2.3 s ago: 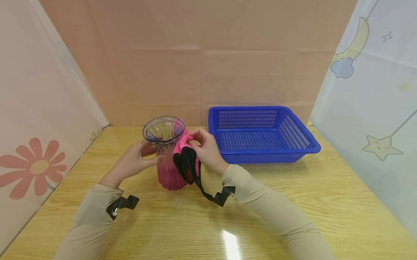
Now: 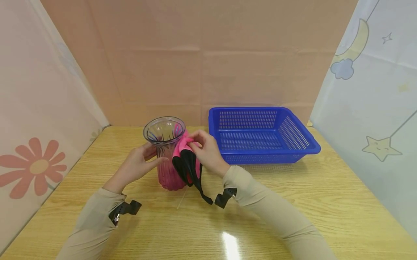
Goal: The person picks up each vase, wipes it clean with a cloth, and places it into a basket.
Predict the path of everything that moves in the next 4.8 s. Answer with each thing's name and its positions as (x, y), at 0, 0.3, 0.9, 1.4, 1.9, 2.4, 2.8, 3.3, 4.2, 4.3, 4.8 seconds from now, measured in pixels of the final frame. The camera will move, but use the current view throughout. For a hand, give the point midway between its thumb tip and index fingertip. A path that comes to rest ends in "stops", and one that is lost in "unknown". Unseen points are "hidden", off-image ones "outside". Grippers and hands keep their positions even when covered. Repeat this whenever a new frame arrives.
pink cloth with black trim: (186, 157) (187, 153) (188, 149) (186, 157) (187, 161) (188, 164) (189, 166) (189, 165) (185, 157) stops
right hand: (190, 142) (192, 138) (194, 134) (189, 141) (190, 148) (191, 152) (192, 155) (192, 153) (189, 142) stops

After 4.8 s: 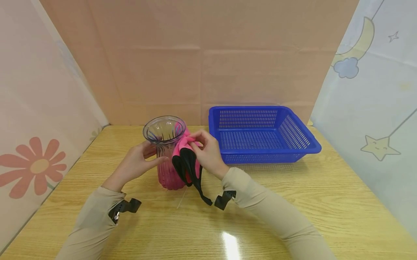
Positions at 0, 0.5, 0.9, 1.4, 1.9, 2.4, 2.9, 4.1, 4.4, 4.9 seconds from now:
pink cloth with black trim: (186, 156) (186, 155) (188, 156) (191, 160) (197, 165) (207, 170) (221, 174) (252, 183) (254, 188) (249, 193)
right hand: (191, 141) (192, 142) (194, 143) (197, 147) (203, 153) (212, 160) (226, 166) (259, 176) (257, 179) (249, 186)

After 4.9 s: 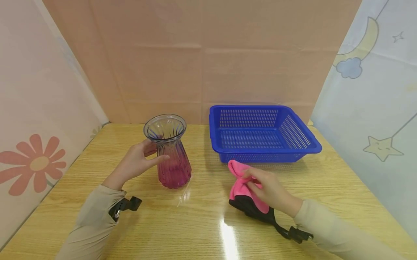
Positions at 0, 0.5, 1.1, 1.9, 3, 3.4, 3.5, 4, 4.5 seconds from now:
right hand: (249, 185) (242, 188) (233, 193) (225, 196) (246, 171) (264, 158) (269, 155) (277, 153) (278, 154)

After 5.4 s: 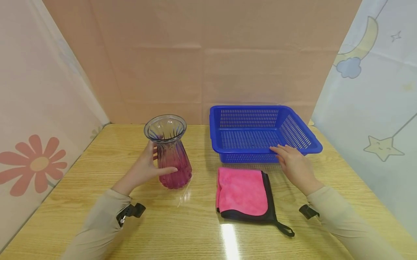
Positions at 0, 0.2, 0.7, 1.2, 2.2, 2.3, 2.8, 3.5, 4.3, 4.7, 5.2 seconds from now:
pink and blue ribbed glass vase: (171, 153) (171, 153) (171, 154) (171, 153) (172, 150) (171, 149) (171, 142) (175, 135) (182, 128) (182, 125) (188, 120)
left hand: (170, 151) (172, 151) (172, 150) (174, 152) (171, 149) (171, 148) (171, 140) (174, 133) (181, 127) (182, 124) (188, 118)

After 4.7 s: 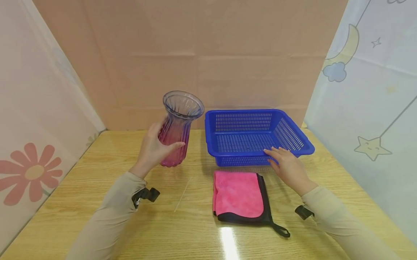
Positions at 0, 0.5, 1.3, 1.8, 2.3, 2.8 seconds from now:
pink and blue ribbed glass vase: (177, 130) (183, 125) (201, 110) (219, 104) (230, 101) hidden
left hand: (177, 129) (183, 123) (202, 110) (221, 105) (237, 102) unknown

